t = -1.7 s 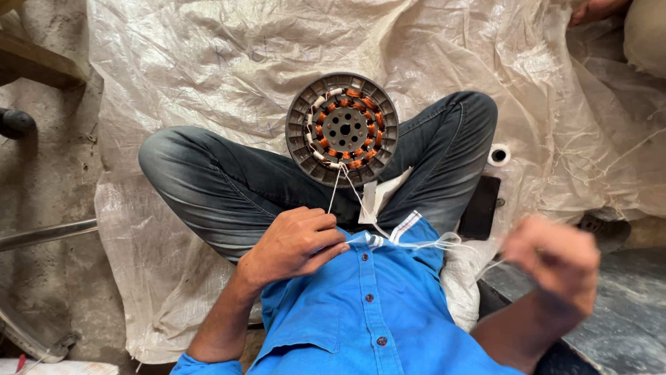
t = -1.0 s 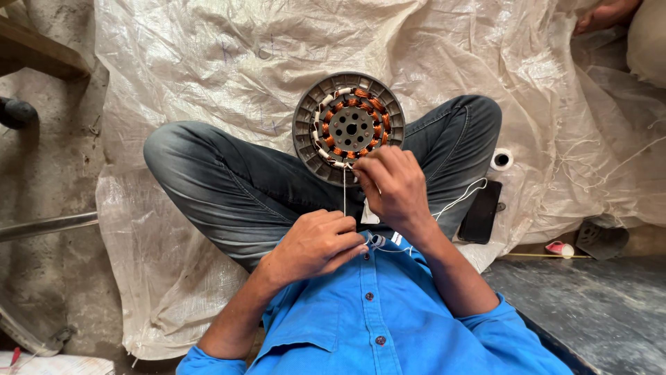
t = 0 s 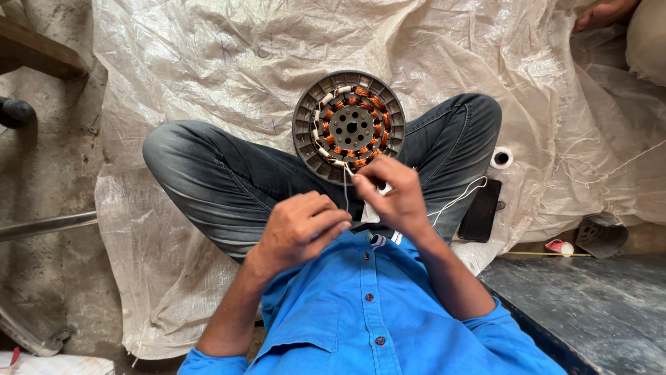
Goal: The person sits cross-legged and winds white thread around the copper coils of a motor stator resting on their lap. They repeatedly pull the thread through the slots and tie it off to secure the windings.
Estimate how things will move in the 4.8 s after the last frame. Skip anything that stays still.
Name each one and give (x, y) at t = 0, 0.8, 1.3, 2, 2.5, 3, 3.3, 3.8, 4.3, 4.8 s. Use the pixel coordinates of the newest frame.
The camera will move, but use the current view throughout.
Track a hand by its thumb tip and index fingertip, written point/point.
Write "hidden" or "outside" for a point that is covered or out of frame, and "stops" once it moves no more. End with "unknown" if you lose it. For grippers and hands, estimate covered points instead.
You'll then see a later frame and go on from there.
white thread: (347, 190) (379, 178) (396, 182) (425, 225) (353, 177) (344, 178) (342, 204) (341, 208) (342, 188) (347, 189)
left hand: (349, 229)/(346, 219) (354, 175)/(356, 162) (350, 172)/(346, 165) (365, 190)/(366, 181) (339, 163)/(340, 151) (345, 156)/(346, 143) (340, 169)/(348, 154) stops
right hand: (356, 179)/(360, 179) (390, 197)/(384, 175) (439, 205)/(444, 189) (543, 170)/(554, 173) (353, 189)/(368, 172) (341, 199)/(347, 192) (345, 245)/(346, 234) (342, 256)/(344, 244) (357, 240)/(357, 248) (376, 220)/(368, 229)

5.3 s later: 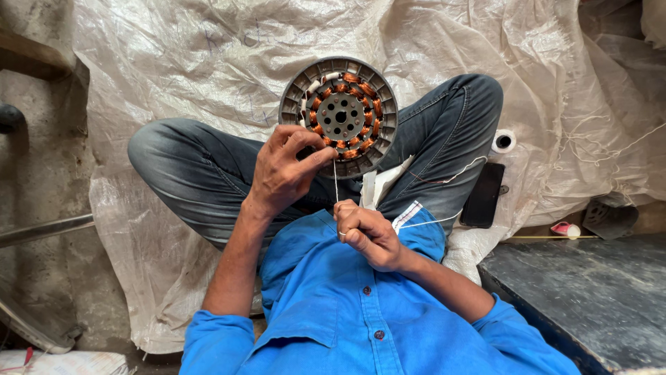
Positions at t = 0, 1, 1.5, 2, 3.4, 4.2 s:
white thread: (336, 185) (346, 176) (340, 168) (342, 173) (328, 222) (358, 221)
left hand: (319, 161)/(333, 152) (371, 242)/(374, 240) (509, 372)/outside outside (330, 221)/(315, 224) (356, 208)/(364, 200)
right hand: (351, 236)/(348, 240) (361, 212)/(365, 210) (345, 215)/(355, 202) (345, 237)/(355, 222) (393, 179)/(401, 163) (368, 201)/(375, 191)

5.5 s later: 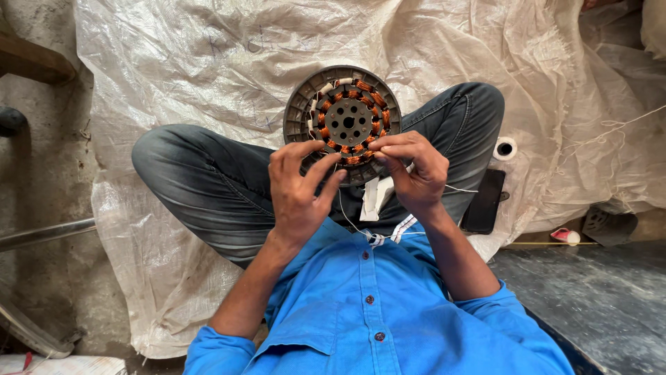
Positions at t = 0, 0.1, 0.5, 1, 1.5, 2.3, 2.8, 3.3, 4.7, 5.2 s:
white thread: (354, 225) (351, 223) (351, 223) (350, 224) (350, 224) (330, 204) (337, 209) (400, 156) (326, 168) (368, 169)
left hand: (342, 172)/(336, 154) (344, 172)/(339, 153) (342, 171)/(338, 154) (341, 170)/(338, 153) (346, 173)/(349, 166) (363, 213)/(365, 206) (380, 282)/(389, 273) (303, 188)/(323, 198) (299, 195)/(322, 201) (335, 195)/(349, 192)
right hand: (375, 153)/(383, 152) (370, 152)/(378, 149) (364, 147)/(373, 145) (352, 144)/(356, 137) (349, 146)/(351, 135) (336, 280)/(320, 267) (372, 192)/(383, 178) (554, 146)/(538, 151) (356, 187)/(362, 183) (438, 176)/(452, 166)

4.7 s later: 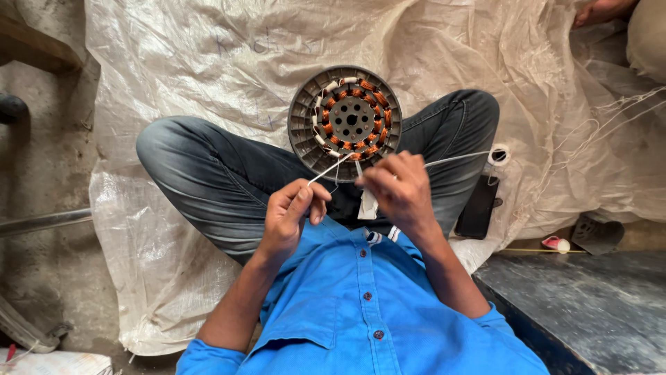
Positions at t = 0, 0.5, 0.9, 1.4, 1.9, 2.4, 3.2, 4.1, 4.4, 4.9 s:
white thread: (333, 168) (375, 171) (413, 160) (372, 129) (376, 124) (365, 126) (406, 186) (433, 169) (428, 172) (355, 186)
left hand: (307, 192)/(328, 200) (341, 193)/(354, 192) (351, 180)/(362, 182) (340, 157)/(345, 143) (348, 165)/(351, 157) (347, 164)/(354, 155) (353, 165)/(359, 152) (354, 168)/(356, 156) (354, 168)/(354, 157) (359, 168)/(353, 157)
right hand: (361, 188)/(367, 184) (441, 181)/(455, 171) (346, 188)/(347, 174) (354, 162)/(358, 156) (360, 145)/(366, 140) (359, 143)/(365, 140) (454, 234)/(450, 220) (362, 183)/(366, 176) (358, 192)/(360, 182) (344, 211)/(350, 203)

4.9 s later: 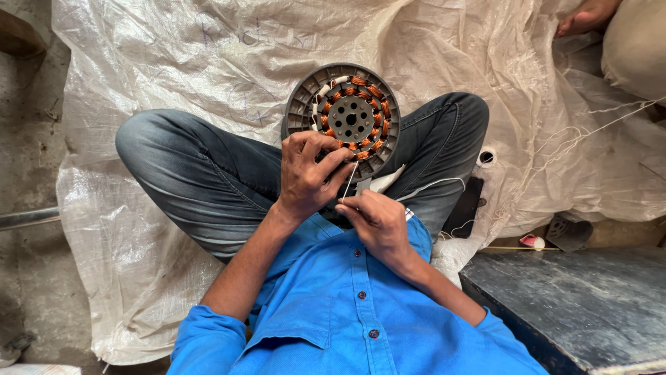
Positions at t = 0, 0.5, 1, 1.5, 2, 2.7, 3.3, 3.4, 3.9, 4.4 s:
white thread: (350, 182) (359, 178) (441, 192) (343, 149) (351, 188) (392, 211) (347, 206) (354, 226) (273, 195) (280, 200)
left hand: (353, 165)/(349, 154) (354, 167)/(347, 157) (350, 169)/(345, 156) (352, 170)/(346, 162) (343, 164)/(333, 157) (350, 247)/(347, 237) (365, 256)/(363, 253) (316, 241)/(326, 248) (357, 251)/(358, 217) (188, 188)/(165, 173)
right hand: (338, 208)/(344, 199) (343, 212)/(352, 208) (337, 166)/(337, 164) (324, 116)/(333, 130) (364, 216)/(370, 207) (477, 160)/(483, 152) (375, 251)/(376, 246) (394, 227)/(395, 221) (361, 235)/(365, 227) (402, 209)/(406, 200)

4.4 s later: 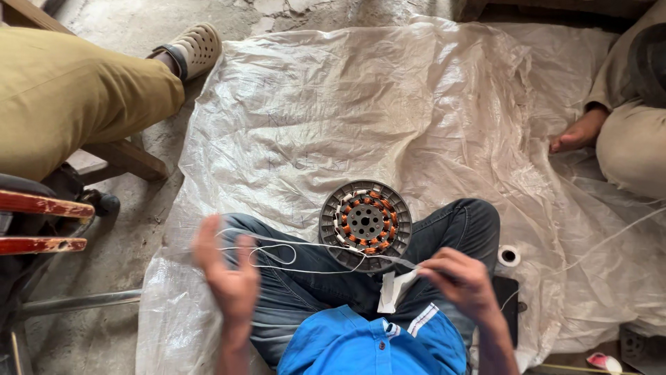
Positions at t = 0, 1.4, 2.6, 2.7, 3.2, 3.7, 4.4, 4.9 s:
white thread: (312, 258) (279, 247) (278, 244) stops
left hand: (246, 244)/(233, 232) (383, 293)/(390, 295) (356, 264)/(365, 268) (334, 246)/(345, 250) (373, 256)/(368, 252) (357, 251)/(366, 258) (360, 250)/(357, 246) (362, 252)/(359, 240)
right hand: (419, 273)/(421, 265) (393, 275)/(382, 264) (396, 267)/(400, 259) (400, 268)/(405, 260) (396, 263)/(401, 255) (397, 260)/(402, 256) (384, 224)/(388, 220) (375, 218)/(377, 212)

